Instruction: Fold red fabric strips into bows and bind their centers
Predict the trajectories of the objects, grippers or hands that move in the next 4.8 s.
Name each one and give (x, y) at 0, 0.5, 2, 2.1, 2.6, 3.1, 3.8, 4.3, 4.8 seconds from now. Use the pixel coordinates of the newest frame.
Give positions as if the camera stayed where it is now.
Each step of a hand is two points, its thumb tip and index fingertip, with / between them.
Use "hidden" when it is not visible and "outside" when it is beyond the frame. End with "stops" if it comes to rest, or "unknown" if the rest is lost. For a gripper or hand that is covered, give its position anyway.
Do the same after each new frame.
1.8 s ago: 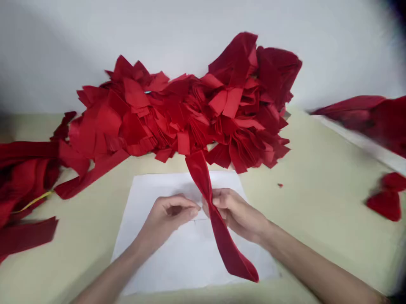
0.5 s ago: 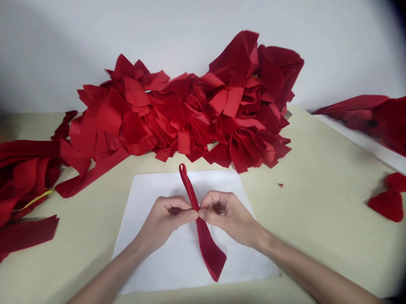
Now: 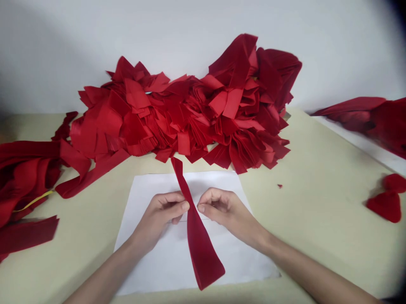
folded red fabric bow strip: (192, 209) (182, 204) (188, 197) (179, 191) (179, 190) (178, 189) (169, 183) (176, 187) (179, 191)
left hand: (192, 202)/(189, 214) (183, 193)/(183, 201) (186, 197)/(184, 205) (177, 188)/(173, 201) (175, 185)/(171, 201) (176, 185)/(168, 205) (167, 180)/(167, 189) (174, 185)/(179, 190) (178, 187)/(181, 190)
right hand: (198, 205)/(202, 210) (198, 206)/(201, 212) (193, 219)/(194, 199) (189, 229)/(194, 201) (198, 213)/(202, 207) (215, 214)/(210, 220) (210, 203)/(204, 208) (209, 193)/(201, 192) (203, 206)/(202, 199)

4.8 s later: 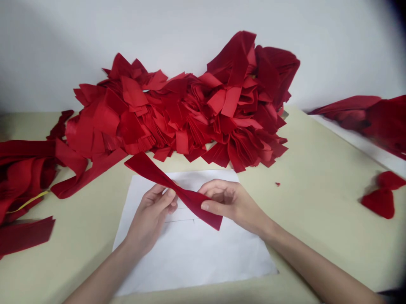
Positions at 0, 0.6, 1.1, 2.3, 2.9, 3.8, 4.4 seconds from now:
folded red fabric bow strip: (177, 190) (180, 192) (195, 206) (195, 204) (206, 195) (212, 185) (201, 210)
left hand: (176, 186)/(179, 189) (178, 190)/(179, 195) (196, 206)/(196, 210) (192, 205)/(197, 207) (185, 199)/(181, 207) (181, 189)/(181, 194) (199, 211)/(205, 214)
right hand: (201, 205)/(200, 198) (202, 200)/(199, 197) (201, 210)/(199, 205) (201, 207)/(200, 210) (218, 194)/(214, 196) (223, 185)/(221, 189) (205, 212)/(206, 214)

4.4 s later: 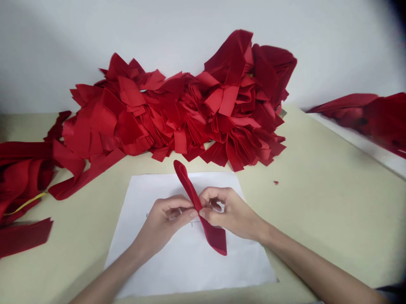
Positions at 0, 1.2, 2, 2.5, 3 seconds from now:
folded red fabric bow strip: (199, 209) (194, 213) (193, 214) (192, 213) (195, 207)
left hand: (197, 210)/(203, 213) (193, 211)/(193, 214) (190, 213)/(192, 217) (192, 209)/(195, 210) (191, 207)/(194, 208)
right hand: (203, 211)/(204, 213) (196, 215)/(199, 213) (198, 212)/(197, 213) (195, 208)/(196, 211) (194, 208)/(195, 209)

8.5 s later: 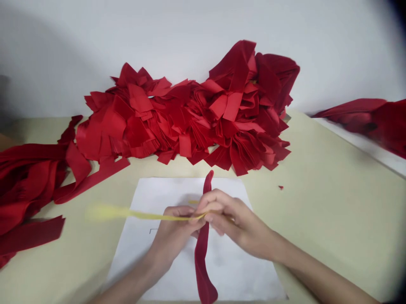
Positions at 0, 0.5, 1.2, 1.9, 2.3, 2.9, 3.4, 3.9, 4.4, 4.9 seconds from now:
folded red fabric bow strip: (205, 224) (202, 213) (204, 211) (214, 269) (196, 214) (206, 250) (196, 213) (220, 291) (198, 212) (203, 213)
thin yellow tie: (187, 219) (196, 211) (200, 209) (207, 252) (198, 211) (206, 249) (200, 210) (203, 274) (199, 208) (201, 211)
left hand: (211, 217)/(212, 223) (206, 209)/(210, 203) (208, 215)/(209, 206) (213, 274)/(209, 275) (199, 208)/(201, 215) (211, 247)/(211, 255) (200, 212)/(199, 218) (210, 294)/(213, 303) (199, 208)/(198, 212) (202, 211)/(197, 211)
right hand: (208, 217)/(199, 215) (202, 211)/(211, 215) (206, 206)/(208, 209) (212, 248)/(209, 247) (220, 230)/(206, 233) (214, 239)/(212, 235) (213, 226)/(206, 229) (203, 270)/(204, 268) (202, 212)/(211, 220) (202, 217)/(203, 211)

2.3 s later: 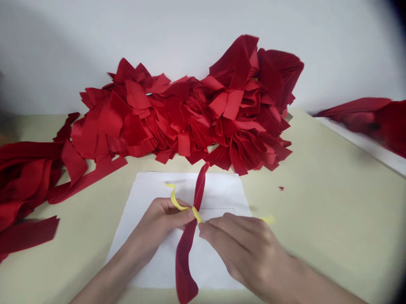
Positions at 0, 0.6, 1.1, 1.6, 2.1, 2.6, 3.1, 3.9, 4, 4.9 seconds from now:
folded red fabric bow strip: (194, 216) (204, 256) (194, 215) (217, 298) (196, 214) (201, 215) (198, 221) (88, 170) (78, 165) (90, 162)
thin yellow tie: (196, 214) (203, 255) (198, 212) (200, 279) (197, 210) (199, 213) (198, 212) (93, 186) (84, 183) (92, 172)
left hand: (197, 210)/(199, 217) (208, 255)/(209, 261) (198, 215)/(197, 220) (207, 301)/outside (197, 210)/(196, 215) (200, 213)/(195, 213) (204, 225)/(203, 219) unknown
right hand: (218, 234)/(203, 236) (212, 244)/(209, 239) (211, 229)/(204, 233) (200, 275)/(202, 273) (200, 215)/(209, 223) (199, 220)/(202, 213) (195, 222)/(202, 209) (201, 207)/(197, 200) (201, 208)/(195, 203) (202, 205)/(197, 208)

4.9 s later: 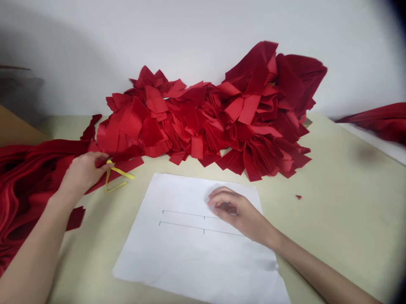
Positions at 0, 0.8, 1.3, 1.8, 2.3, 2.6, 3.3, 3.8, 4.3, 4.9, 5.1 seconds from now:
folded red fabric bow strip: (111, 160) (114, 153) (207, 196) (206, 211) (202, 211) (197, 207) (198, 208) (197, 202) (202, 209) (206, 209) (207, 211)
thin yellow tie: (112, 170) (118, 163) (210, 206) (207, 212) (208, 212) (209, 216) (212, 217) (209, 210) (211, 213) (208, 210) (208, 212)
left hand: (113, 162)/(107, 157) (117, 157)/(116, 153) (210, 204)/(214, 199) (212, 213)/(216, 208) (208, 208)/(215, 212) (203, 205)/(208, 210) (204, 206)/(210, 204) (202, 203)/(208, 200) (207, 210)/(214, 204) (207, 211)/(217, 202) (208, 213)/(219, 205)
right hand: (215, 209)/(210, 210) (215, 207)/(211, 209) (213, 223)/(209, 200) (216, 211)/(216, 218) (219, 208)/(219, 216) (222, 200)/(217, 223) (212, 235)/(218, 223) (218, 220)/(216, 210) (212, 216)/(220, 224) (216, 212)/(212, 210) (216, 211)/(216, 207)

